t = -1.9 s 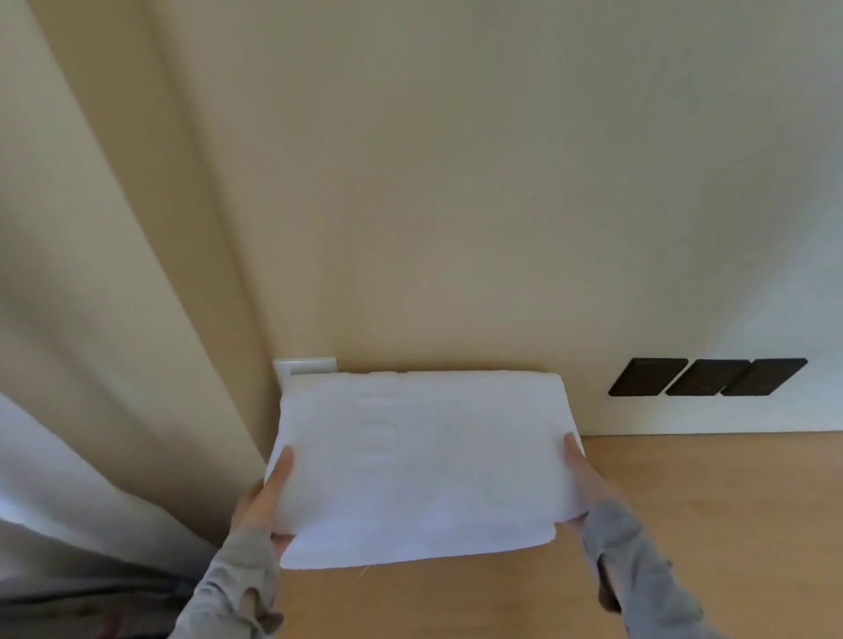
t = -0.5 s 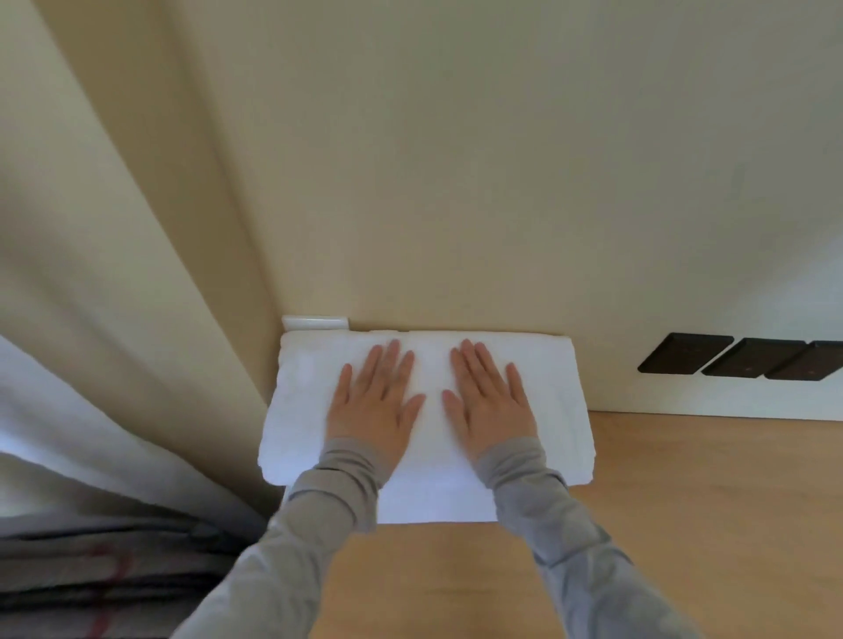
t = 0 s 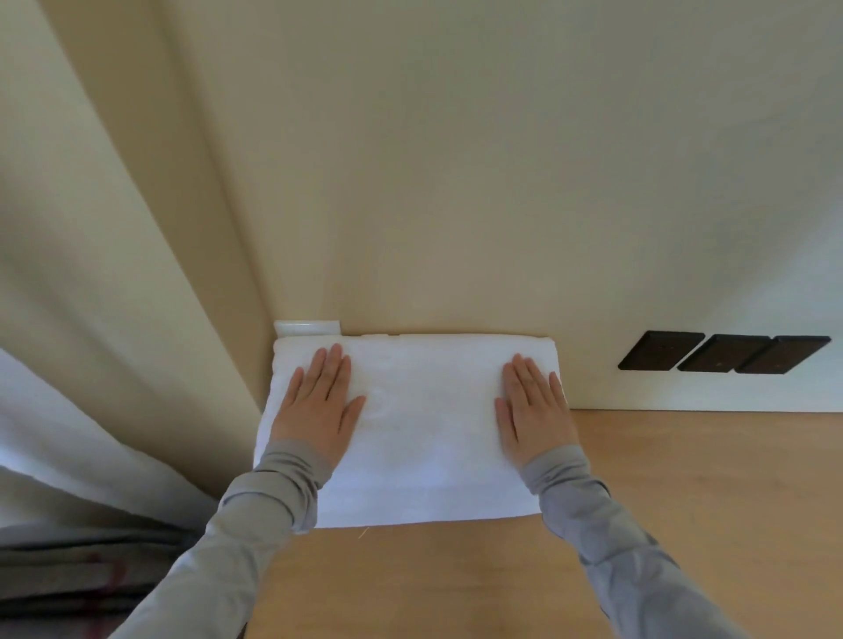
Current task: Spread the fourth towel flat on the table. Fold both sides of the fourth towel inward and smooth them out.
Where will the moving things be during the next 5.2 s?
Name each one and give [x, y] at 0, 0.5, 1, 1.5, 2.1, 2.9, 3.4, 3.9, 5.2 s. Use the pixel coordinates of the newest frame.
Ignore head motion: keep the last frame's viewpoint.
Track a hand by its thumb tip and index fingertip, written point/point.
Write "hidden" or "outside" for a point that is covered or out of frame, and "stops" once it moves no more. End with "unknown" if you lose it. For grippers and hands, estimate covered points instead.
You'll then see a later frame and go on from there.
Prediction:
left hand: [359, 397]/[345, 347] [300, 471]/[311, 382] [379, 434]/[371, 381] [687, 435]/[684, 398] outside outside outside outside outside
right hand: [502, 393]/[511, 360] [502, 472]/[502, 385] [523, 435]/[533, 392] outside unknown

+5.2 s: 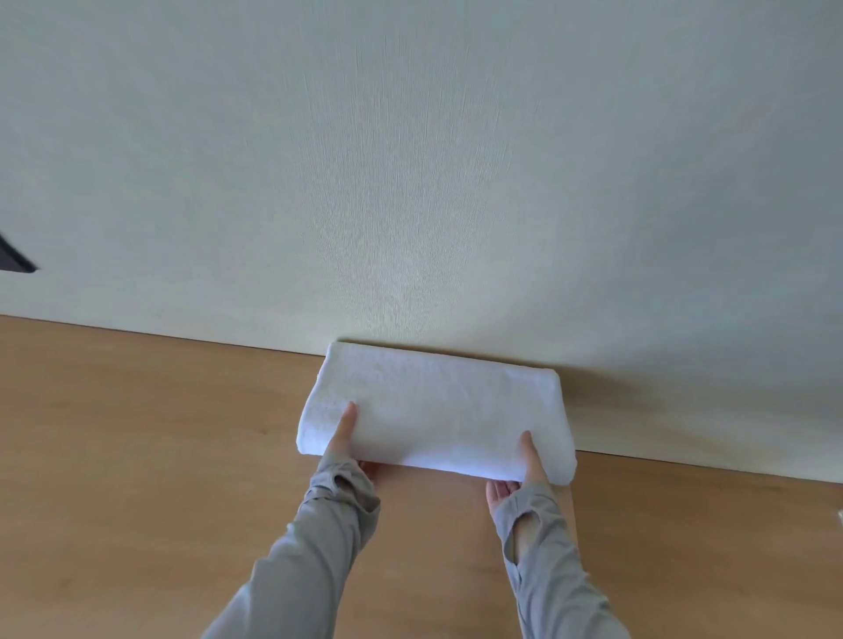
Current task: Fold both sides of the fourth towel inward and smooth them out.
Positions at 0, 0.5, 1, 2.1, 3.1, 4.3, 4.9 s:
folded white towel: [437, 411] [407, 401] [361, 385] hidden hidden outside outside

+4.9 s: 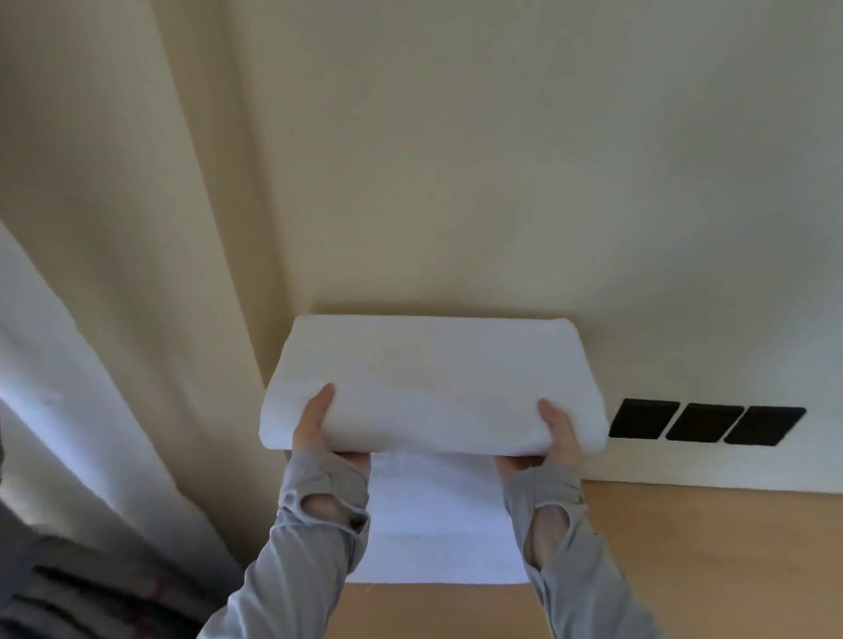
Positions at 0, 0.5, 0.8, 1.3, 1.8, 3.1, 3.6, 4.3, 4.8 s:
folded white towel: [433, 385] [427, 442] [431, 437] [424, 435] [421, 434] [418, 434] stops
left hand: [338, 383]/[322, 396] [292, 436]/[310, 448] [335, 391]/[320, 414] [323, 390]/[301, 405] [320, 393]/[295, 397] [368, 422]/[361, 379] [319, 500]/[329, 405] [312, 421]/[289, 417] [293, 445]/[278, 463]
right hand: [528, 399]/[533, 393] [548, 446]/[541, 461] [527, 398]/[534, 428] [512, 400]/[533, 401] [515, 398]/[542, 411] [468, 420]/[476, 386] [520, 504]/[525, 415] [527, 416]/[549, 413] [544, 433]/[553, 456]

